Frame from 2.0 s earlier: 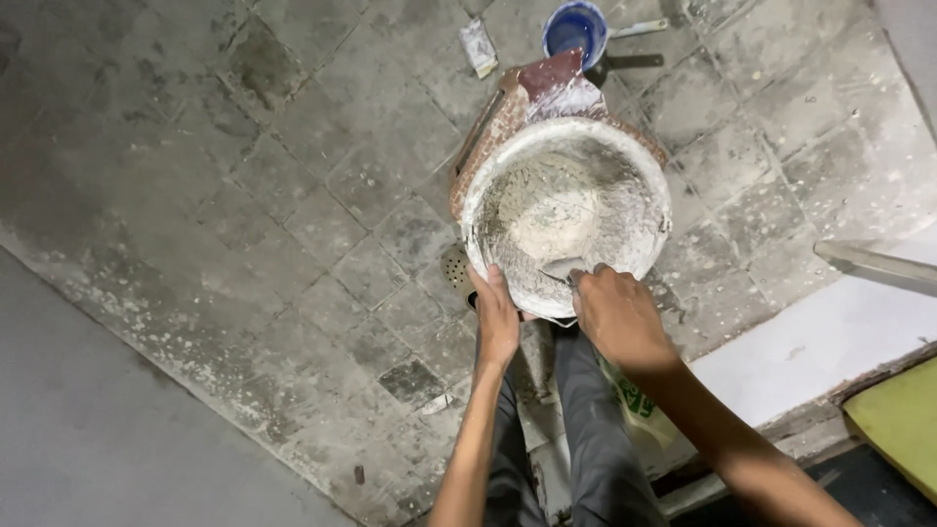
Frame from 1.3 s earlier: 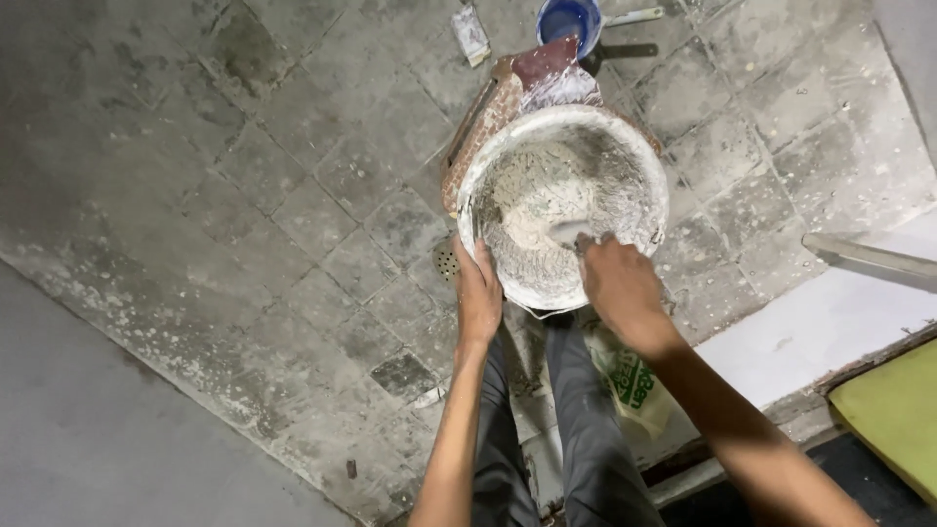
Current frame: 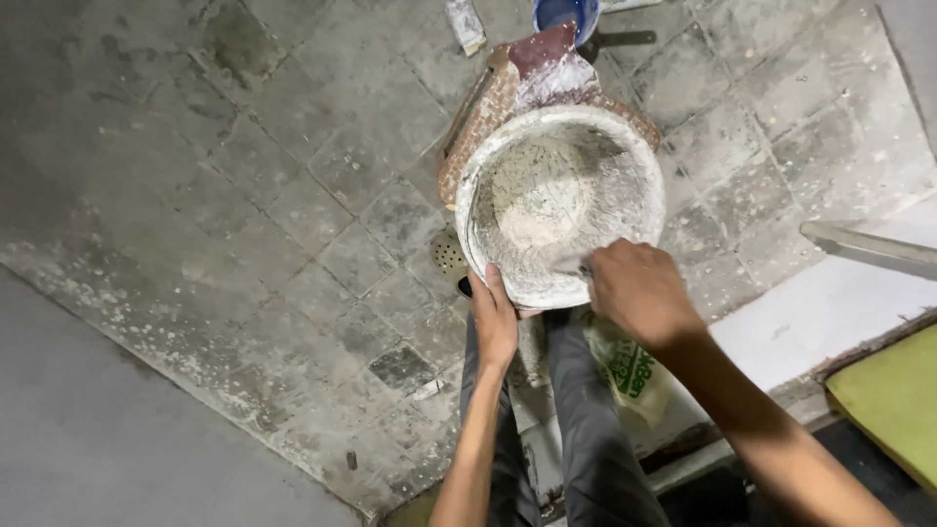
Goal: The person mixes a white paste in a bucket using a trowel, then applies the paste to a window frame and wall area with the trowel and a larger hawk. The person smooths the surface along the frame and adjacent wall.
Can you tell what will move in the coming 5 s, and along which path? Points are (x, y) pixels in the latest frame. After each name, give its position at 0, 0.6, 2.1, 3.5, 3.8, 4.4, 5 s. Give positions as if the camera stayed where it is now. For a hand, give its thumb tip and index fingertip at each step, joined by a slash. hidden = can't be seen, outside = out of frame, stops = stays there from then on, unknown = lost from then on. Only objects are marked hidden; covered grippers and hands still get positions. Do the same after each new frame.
putty knife with black and yellow handle: (581, 268) (603, 266) (581, 261) (545, 268) (548, 276) (545, 282) (541, 284)
left hand: (492, 268)/(494, 254) (487, 264)/(473, 245) (488, 265)/(481, 254) (486, 259)/(477, 244) (489, 260)/(479, 244) (490, 262)/(482, 246) (493, 259)/(488, 243)
right hand: (598, 271)/(591, 265) (632, 292)/(611, 274) (597, 269)/(601, 264) (552, 287)/(564, 270) (557, 292)/(572, 280) (554, 300)/(561, 271) (549, 313)/(556, 278)

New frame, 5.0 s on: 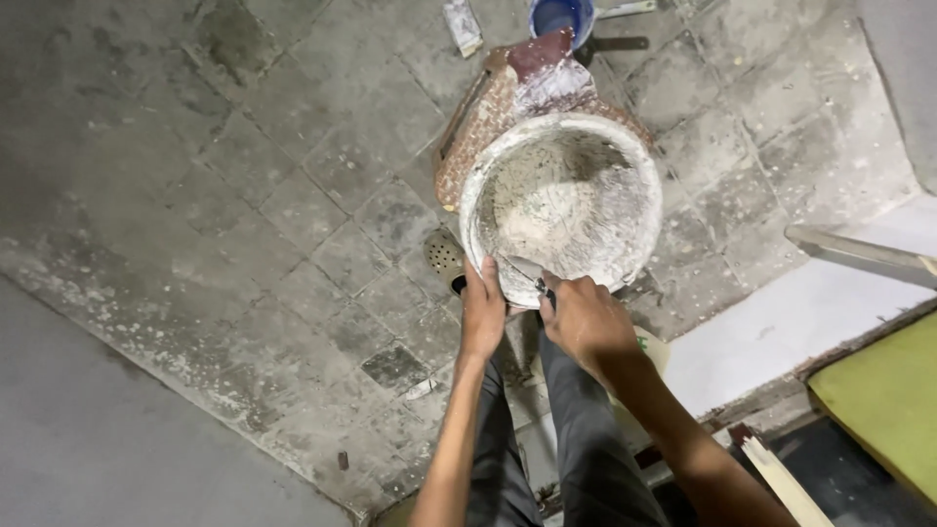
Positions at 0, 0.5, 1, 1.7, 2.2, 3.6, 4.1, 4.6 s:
putty knife with black and yellow handle: (536, 281) (541, 268) (545, 225) (542, 205) (549, 207) (556, 207) (544, 200) (549, 197)
left hand: (490, 257)/(485, 241) (475, 206)/(449, 182) (482, 188)/(462, 176) stops
right hand: (544, 309)/(551, 275) (558, 290)/(565, 276) (560, 254)/(561, 226) (568, 226)/(556, 197) (587, 225)/(551, 197) (603, 241)/(568, 195) (581, 239)/(562, 194) (567, 229)/(561, 187)

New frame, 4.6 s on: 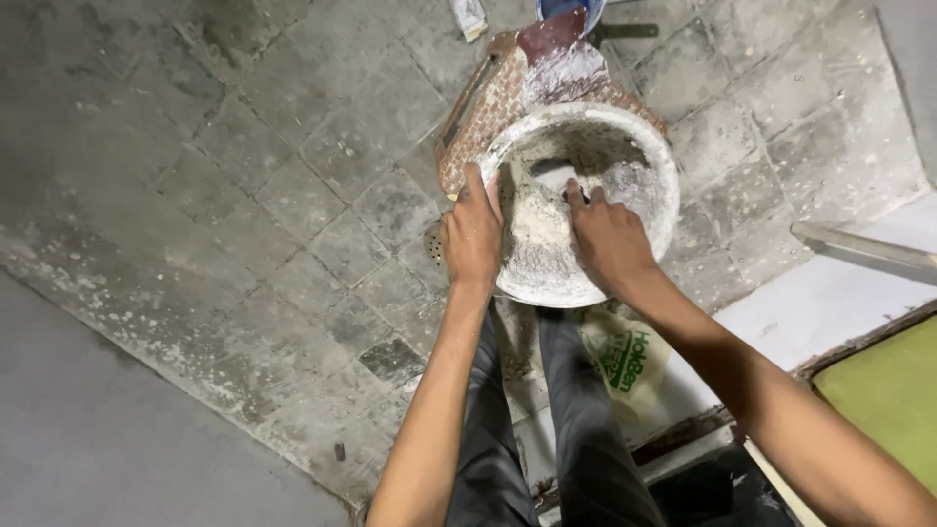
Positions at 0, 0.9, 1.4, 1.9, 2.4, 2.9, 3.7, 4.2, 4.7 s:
putty knife with black and yellow handle: (564, 186) (563, 183) (551, 210) (560, 193) (578, 182) (570, 201) (575, 187) (568, 214) (555, 229)
right hand: (582, 221)/(577, 176) (596, 220)/(576, 176) (571, 241)/(566, 201) (619, 228)/(572, 184) (608, 231)/(592, 175) (599, 237)/(583, 202) (599, 227)/(592, 185) (584, 237)/(585, 223) (575, 253)/(570, 225)

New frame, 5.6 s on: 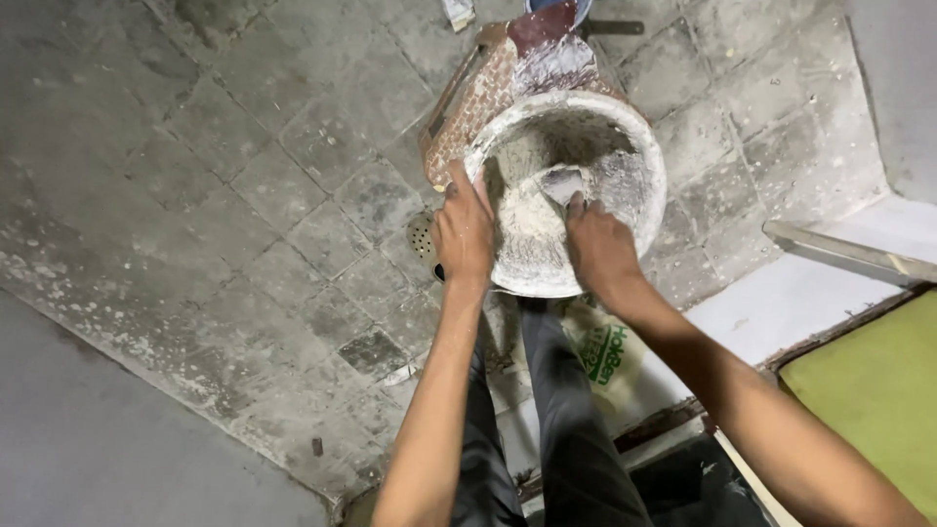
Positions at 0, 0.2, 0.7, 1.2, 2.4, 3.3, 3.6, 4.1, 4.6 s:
putty knife with black and yellow handle: (568, 193) (565, 225) (566, 227) (568, 219) (562, 230) (560, 238) (569, 251) (675, 254) (653, 247)
left hand: (482, 181)/(458, 165) (475, 181)/(454, 166) (476, 177)/(453, 172) (482, 178)/(456, 165) (483, 175)/(459, 165) (486, 181)/(462, 172) (488, 179)/(464, 172) (495, 164)/(478, 165) (578, 25)/outside
right hand: (593, 232)/(586, 191) (583, 251)/(582, 222) (586, 254)/(583, 218) (595, 252)/(594, 227) (580, 245)/(584, 241) (574, 249)/(574, 238) (581, 262)/(578, 241) (696, 282)/(664, 272) (665, 276)/(637, 269)

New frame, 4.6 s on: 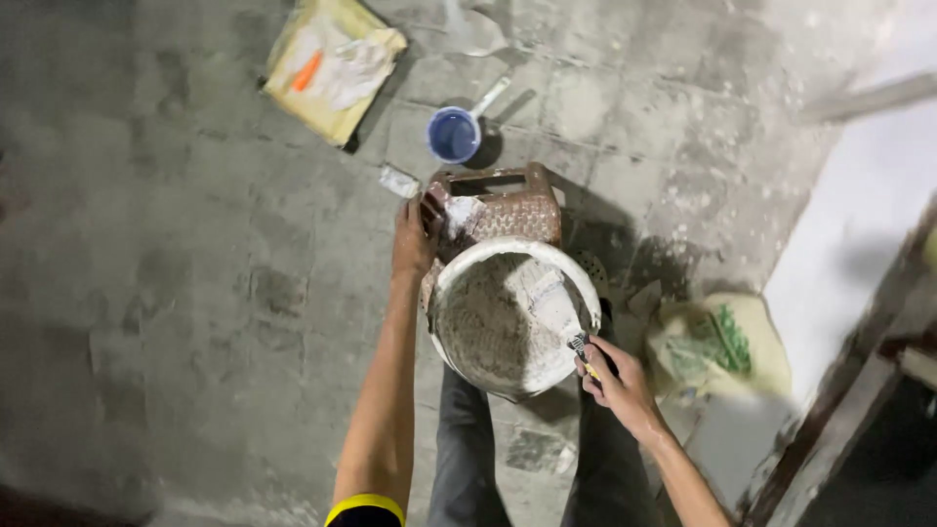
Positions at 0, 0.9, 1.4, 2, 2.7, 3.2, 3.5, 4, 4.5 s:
putty knife with black and yellow handle: (570, 331) (597, 426) outside outside outside outside outside outside outside
wide maroon plastic scraper: (451, 208) (415, 273) (551, 465) outside outside outside outside outside outside
left hand: (434, 219)/(418, 192) (412, 321)/(400, 299) outside outside outside outside outside outside unknown
right hand: (587, 351)/(573, 351) (609, 459)/(587, 445) outside outside outside outside outside unknown

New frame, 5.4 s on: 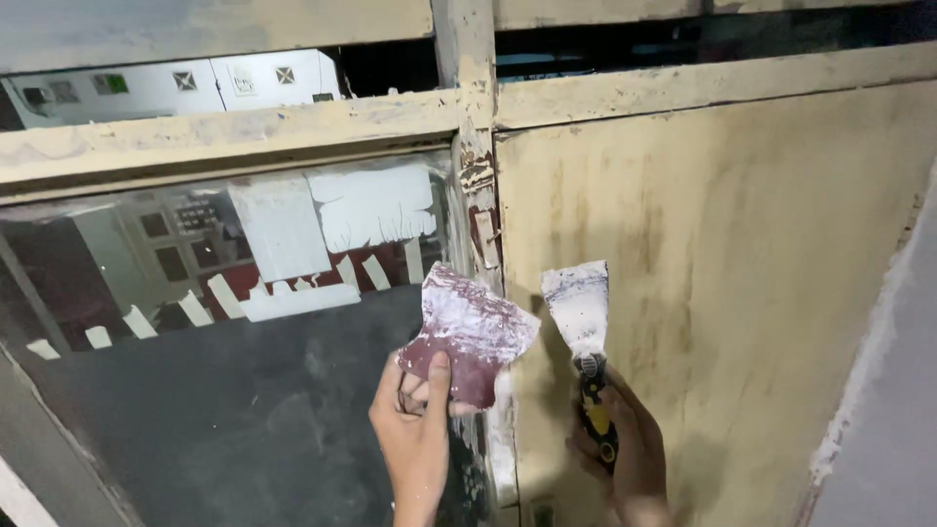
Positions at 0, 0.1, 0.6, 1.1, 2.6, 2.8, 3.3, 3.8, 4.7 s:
putty knife with black and yellow handle: (587, 348) (582, 312) outside outside outside outside outside outside outside
wide maroon plastic scraper: (467, 335) (445, 299) outside outside outside outside outside outside outside
left hand: (441, 358)/(439, 345) (417, 320)/(414, 304) outside outside outside outside outside outside outside
right hand: (613, 389)/(586, 382) (602, 352)/(571, 351) (488, 29)/(461, 14) outside outside outside outside outside outside

